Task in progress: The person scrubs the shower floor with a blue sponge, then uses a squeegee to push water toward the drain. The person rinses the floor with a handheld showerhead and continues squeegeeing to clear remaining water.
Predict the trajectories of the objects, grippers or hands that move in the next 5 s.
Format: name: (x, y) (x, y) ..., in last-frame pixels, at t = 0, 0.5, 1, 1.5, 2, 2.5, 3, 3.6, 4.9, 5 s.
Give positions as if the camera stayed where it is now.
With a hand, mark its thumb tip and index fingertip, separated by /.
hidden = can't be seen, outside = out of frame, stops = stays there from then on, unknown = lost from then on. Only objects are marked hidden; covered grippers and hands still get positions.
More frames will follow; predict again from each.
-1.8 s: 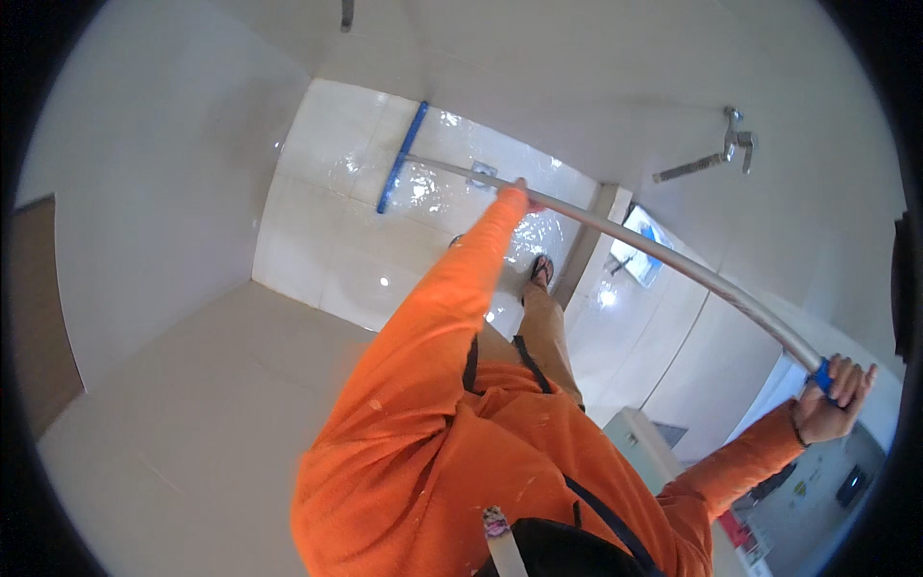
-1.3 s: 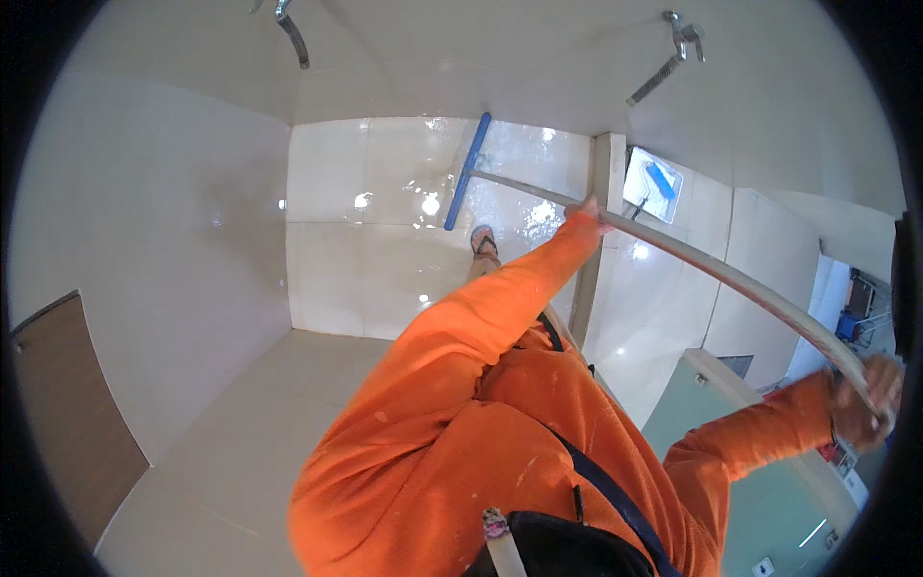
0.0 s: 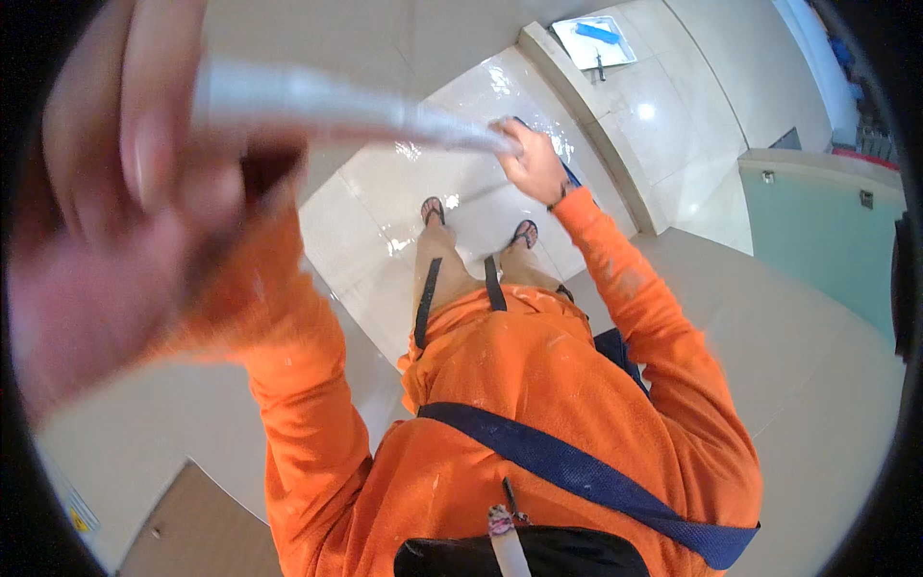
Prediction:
long-handled floor squeegee with blue head: (454, 133) (515, 181) (527, 112) (437, 100) (421, 152) (366, 234) (288, 271) (429, 195) (669, 242) (667, 245)
right hand: (497, 149)/(491, 130) (532, 184)/(529, 173) (481, 134)/(481, 125) (430, 127)/(427, 116) (452, 159)/(440, 153) (387, 237)/(376, 233) (322, 276)/(304, 279) outside/(650, 24) (889, 323)/(880, 343) (888, 324)/(879, 343)

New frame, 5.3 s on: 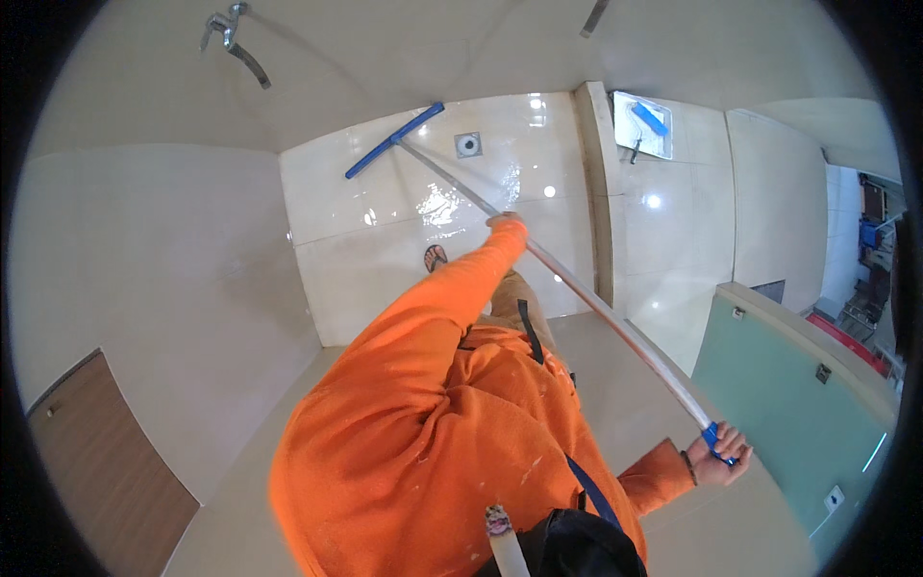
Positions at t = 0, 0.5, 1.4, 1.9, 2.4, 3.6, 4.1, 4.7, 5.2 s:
long-handled floor squeegee with blue head: (554, 265) (559, 332) (458, 168) (648, 162) (543, 198) (647, 122) (752, 93) (643, 172) (591, 137)
left hand: (523, 245)/(518, 237) (547, 287)/(543, 289) (399, 163)/(407, 167) (605, 138)/(617, 152) (482, 201)/(484, 207) (596, 113)/(612, 118) unknown
right hand: (752, 459)/(731, 471) (709, 564)/(692, 567) (681, 159)/(675, 132) unknown

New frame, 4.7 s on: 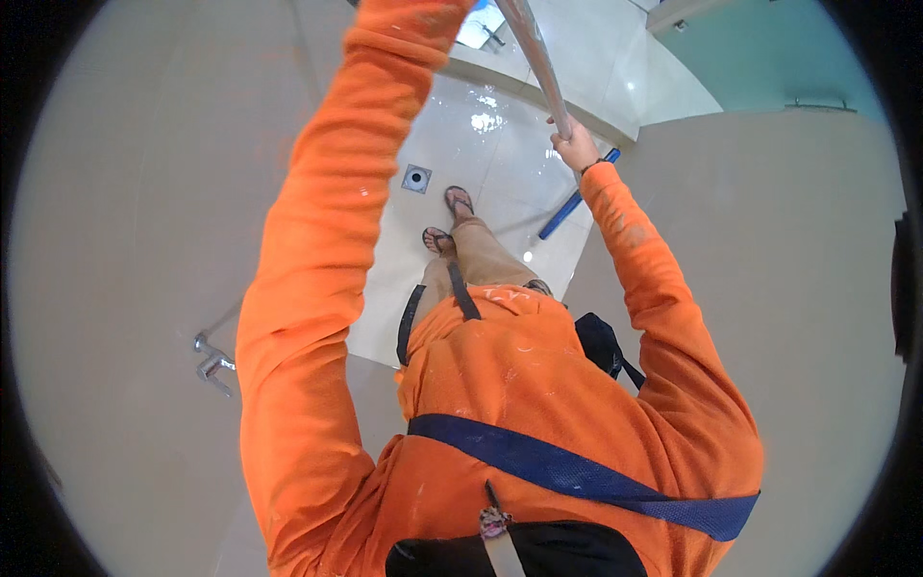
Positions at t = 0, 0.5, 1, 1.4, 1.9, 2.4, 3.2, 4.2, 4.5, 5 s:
long-handled floor squeegee with blue head: (545, 79) (472, 92) (420, 94) (488, 92) (421, 44) (441, 161) (444, 169) (494, 132) (548, 153) (592, 212)
right hand: (552, 137)/(553, 118) (490, 134)/(488, 125) (449, 136)/(448, 136) (520, 135)/(518, 132) (433, 92)/(425, 88) (485, 196)/(418, 151) unknown

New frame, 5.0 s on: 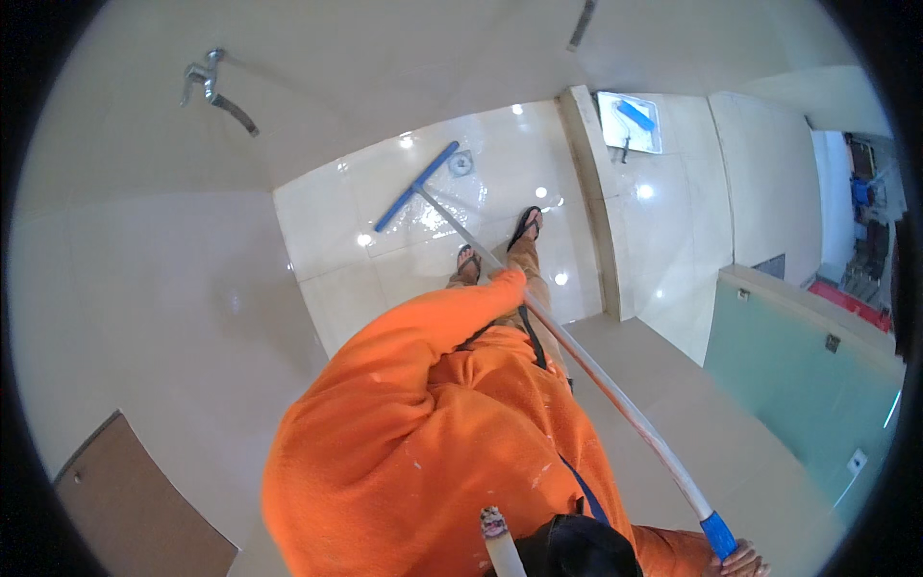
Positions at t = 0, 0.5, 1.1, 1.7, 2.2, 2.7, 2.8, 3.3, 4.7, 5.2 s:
long-handled floor squeegee with blue head: (555, 329) (535, 321) (533, 308) (567, 351) (602, 275) (604, 334) (630, 338) (696, 328) (363, 153) (526, 100)
left hand: (523, 292)/(516, 288) (492, 266)/(489, 256) (489, 257)/(485, 247) (532, 288)/(530, 281) (558, 229)/(560, 224) (575, 283)/(574, 275) (603, 273)/(598, 269) (712, 295)/(692, 278) (394, 151)/(396, 153) (564, 114)/(553, 116)
right hand: outside outside/(681, 566) (697, 569)/(688, 558) outside (734, 573)/outside unknown

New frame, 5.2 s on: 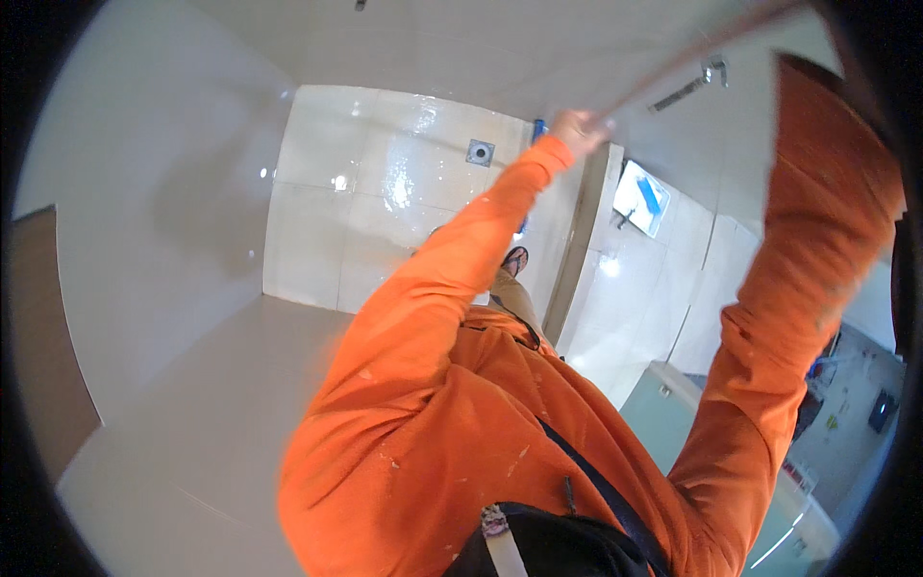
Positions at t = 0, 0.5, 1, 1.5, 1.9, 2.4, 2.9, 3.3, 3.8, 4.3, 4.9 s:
long-handled floor squeegee with blue head: (606, 113) (628, 174) (535, 148) (637, 173) (674, 206) (668, 199) (620, 180) (525, 164) (630, 198) (684, 251) (679, 269)
left hand: (628, 137)/(616, 136) (584, 181)/(584, 163) (466, 147)/(473, 134) (609, 180)/(616, 170) (703, 224)/(707, 219) (690, 213)/(693, 205) (564, 178)/(574, 163) (491, 156)/(491, 146) (609, 203)/(614, 195) (688, 262)/(694, 263) (681, 284)/(687, 285)

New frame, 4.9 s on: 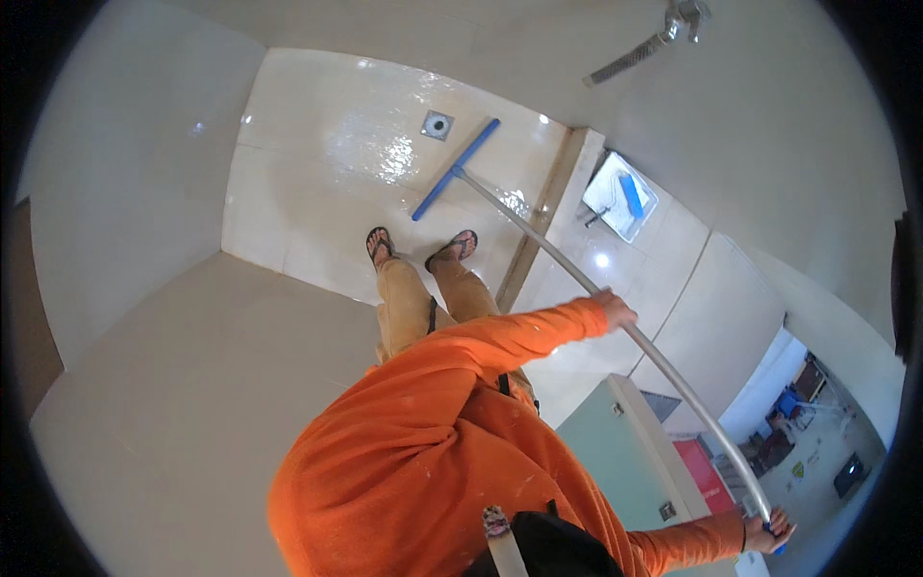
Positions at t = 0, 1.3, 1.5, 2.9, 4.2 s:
long-handled floor squeegee with blue head: (613, 309) (393, 150) (430, 167) (557, 160) (644, 295)
left hand: (616, 324)/(625, 327) (365, 130)/(370, 124) (430, 143)/(437, 142) (538, 169)/(566, 152) (647, 307)/(660, 302)
right hand: (791, 527)/(776, 539) (604, 256)/(563, 254) (727, 335)/(689, 339) (883, 360)/(868, 373) unknown

